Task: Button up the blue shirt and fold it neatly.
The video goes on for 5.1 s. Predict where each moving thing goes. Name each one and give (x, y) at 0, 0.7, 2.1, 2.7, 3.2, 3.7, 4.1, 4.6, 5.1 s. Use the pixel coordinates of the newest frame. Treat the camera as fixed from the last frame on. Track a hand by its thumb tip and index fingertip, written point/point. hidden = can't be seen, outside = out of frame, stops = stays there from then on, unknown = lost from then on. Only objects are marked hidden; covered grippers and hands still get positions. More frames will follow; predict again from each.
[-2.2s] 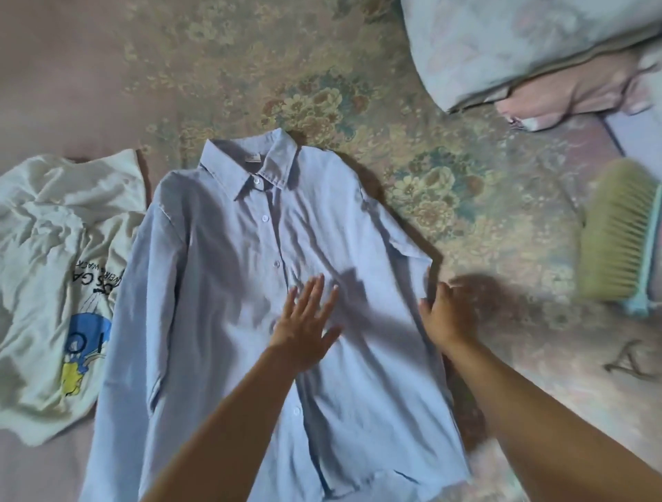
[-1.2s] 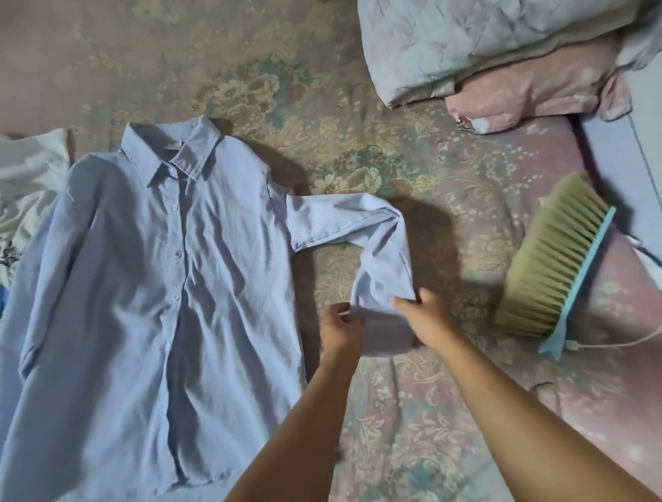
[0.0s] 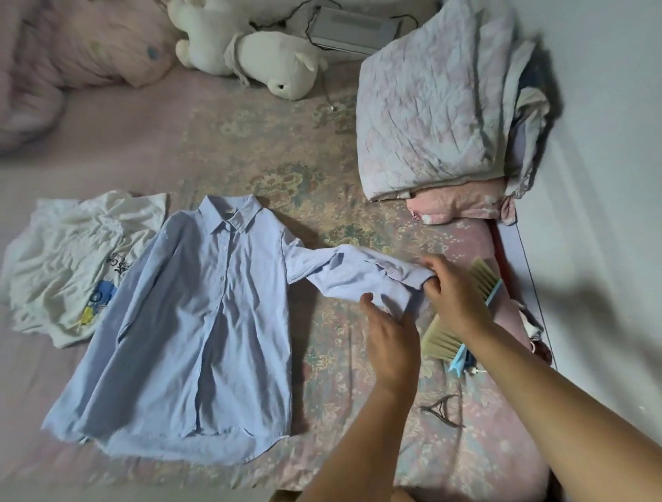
light blue button-up shirt: (212, 321) (242, 319) (240, 295) (273, 272) (256, 271) (226, 292) (188, 305) (217, 308) (216, 319)
left hand: (409, 304)/(375, 291) (439, 288)/(397, 280) (343, 264)/(333, 246) (357, 256)/(357, 238) (370, 256)/(364, 236) (317, 227)/(326, 229) (188, 234)/(187, 242) (194, 256)/(192, 235) (217, 323)/(224, 299)
right hand: (430, 280)/(421, 265) (460, 266)/(441, 246) (468, 270)/(478, 267) (480, 268)/(483, 272) (483, 271)/(490, 278) (415, 220)/(408, 235) (203, 253)/(202, 252) (274, 274)/(285, 254) (267, 330)/(287, 317)

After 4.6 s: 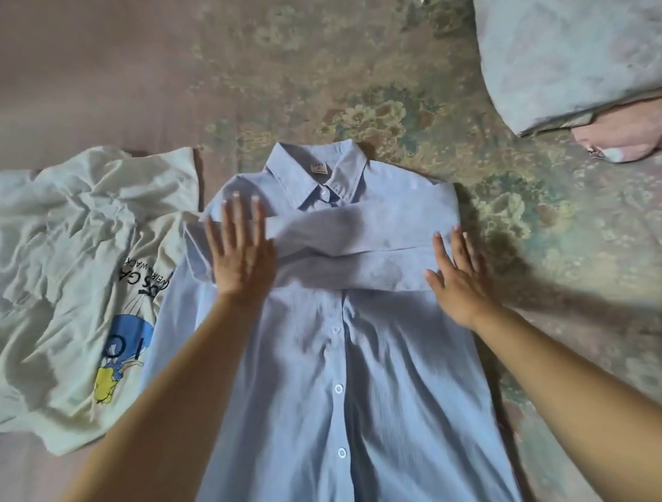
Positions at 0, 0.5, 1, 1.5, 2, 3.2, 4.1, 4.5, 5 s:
light blue button-up shirt: (339, 336) (338, 352) (332, 354) (368, 364) (379, 389) (318, 400) (293, 390) (235, 476) (382, 356)
left hand: (279, 251)/(268, 213) (344, 360)/(343, 317) outside outside outside outside outside outside/(34, 305) (349, 289)/(327, 255)
right hand: (424, 265)/(434, 230) (438, 362)/(448, 331) outside outside outside/(386, 472) (220, 346)/(233, 297) (194, 360)/(215, 312) outside/(11, 322) (481, 213)/(492, 222)

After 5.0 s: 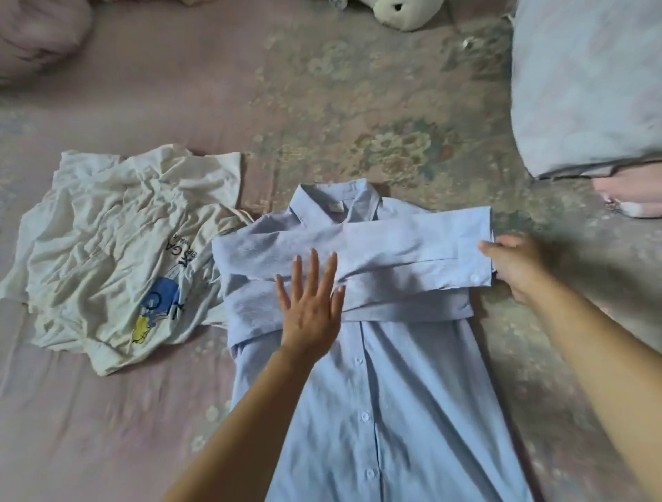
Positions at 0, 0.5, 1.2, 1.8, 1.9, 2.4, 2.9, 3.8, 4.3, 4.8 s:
light blue button-up shirt: (362, 352) (358, 342) (358, 330) (358, 328) (361, 328) (358, 365) (369, 455) (375, 453) (377, 411) hidden
left hand: (337, 286)/(327, 256) (306, 284)/(296, 252) (318, 288)/(310, 260) (308, 203)/(287, 184) (306, 203)/(292, 195) (320, 309)/(321, 284) outside/(317, 501) (271, 364)/(272, 329) (166, 358)/(125, 346) unknown
right hand: (470, 243)/(477, 252) (481, 268)/(479, 281) (376, 287)/(386, 260) (370, 207)/(380, 181) (370, 208)/(378, 193) (428, 289)/(421, 269) outside/(435, 501) (419, 360)/(420, 328) (544, 341)/(583, 320) unknown

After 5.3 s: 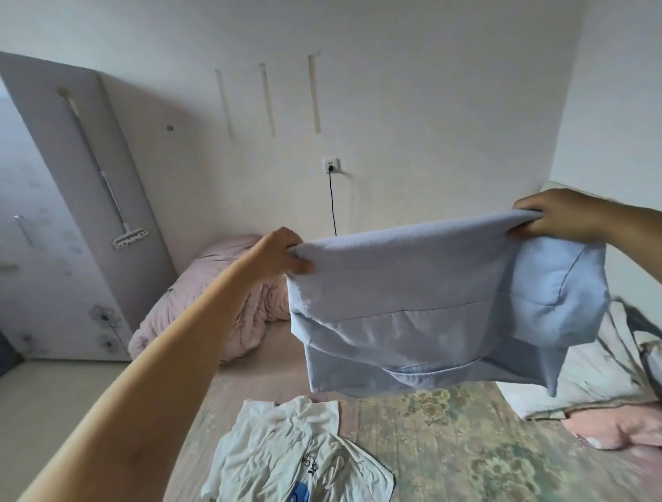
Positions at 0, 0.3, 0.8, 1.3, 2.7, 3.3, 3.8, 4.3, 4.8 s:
light blue button-up shirt: (440, 305) (431, 306) (426, 318) (425, 303) outside outside outside outside (415, 482)
left hand: (315, 270)/(300, 262) (308, 252)/(278, 254) (306, 268)/(292, 262) (301, 252)/(301, 246) outside/(342, 497) (360, 447)/(353, 433) outside outside (345, 468)/(342, 467)
right hand: (512, 238)/(529, 233) (503, 238)/(529, 230) (501, 254)/(522, 247) (502, 247)/(524, 240) outside (465, 452)/(464, 438) outside outside (501, 463)/(496, 465)

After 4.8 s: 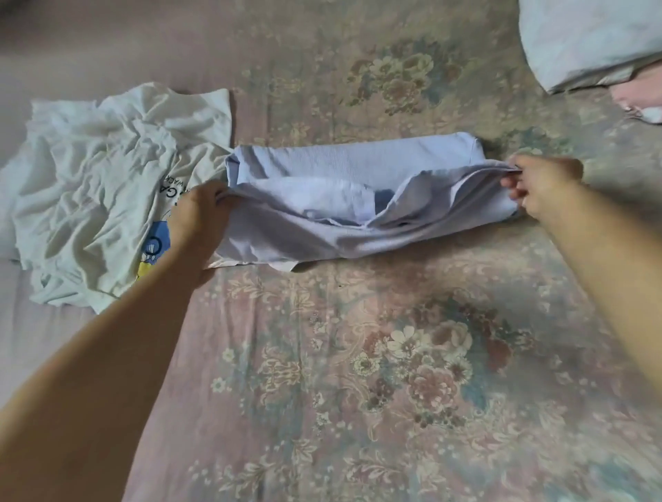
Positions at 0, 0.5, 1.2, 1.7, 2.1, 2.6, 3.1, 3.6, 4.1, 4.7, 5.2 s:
light blue button-up shirt: (362, 202) (361, 191) (361, 178) (363, 181) (362, 195) (366, 192) (370, 237) (372, 243) (372, 245) (382, 292) (381, 299)
left hand: (232, 195)/(229, 195) (259, 163)/(256, 156) (303, 182)/(303, 182) (316, 178)/(316, 170) (294, 168)/(278, 153) (293, 184)/(275, 182) (288, 325)/(292, 317) (333, 336)/(326, 298) (282, 351)/(304, 328) (282, 418)/(298, 381) (336, 293)/(328, 257)
right hand: (520, 158)/(512, 160) (454, 140)/(463, 133) (392, 183)/(406, 166) (399, 118)/(415, 116) (404, 153)/(416, 140) (423, 167)/(434, 154) (517, 297)/(492, 284) (447, 339)/(409, 306) (513, 333)/(491, 303) (592, 390)/(525, 345) (456, 262)/(441, 248)

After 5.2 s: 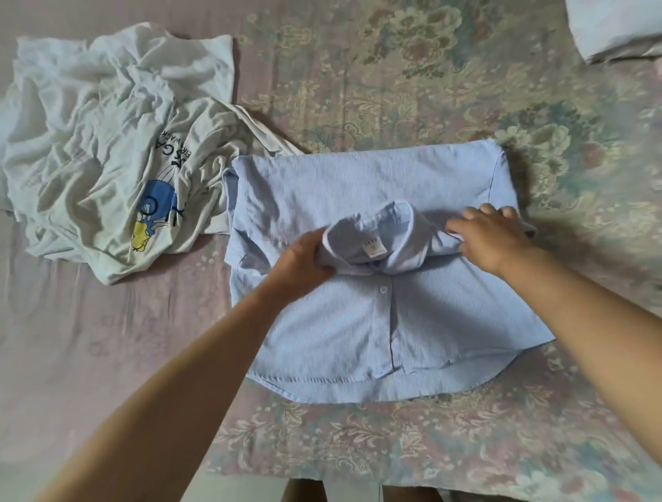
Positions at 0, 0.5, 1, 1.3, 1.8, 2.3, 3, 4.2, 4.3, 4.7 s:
light blue button-up shirt: (381, 274) (380, 274) (374, 269) (369, 272) (449, 265) (467, 268) (450, 265) outside outside hidden
left hand: (335, 266)/(329, 228) (302, 288)/(297, 250) (249, 214)/(237, 220) (270, 218)/(262, 196) (499, 183)/(458, 120) (497, 197)/(510, 158) (443, 192)/(448, 161) outside outside unknown
right hand: (461, 241)/(447, 226) (404, 272)/(415, 238) (339, 274)/(358, 255) (316, 276)/(353, 252) (521, 310)/(520, 316) (519, 273)/(531, 250) (475, 185)/(485, 158) unknown

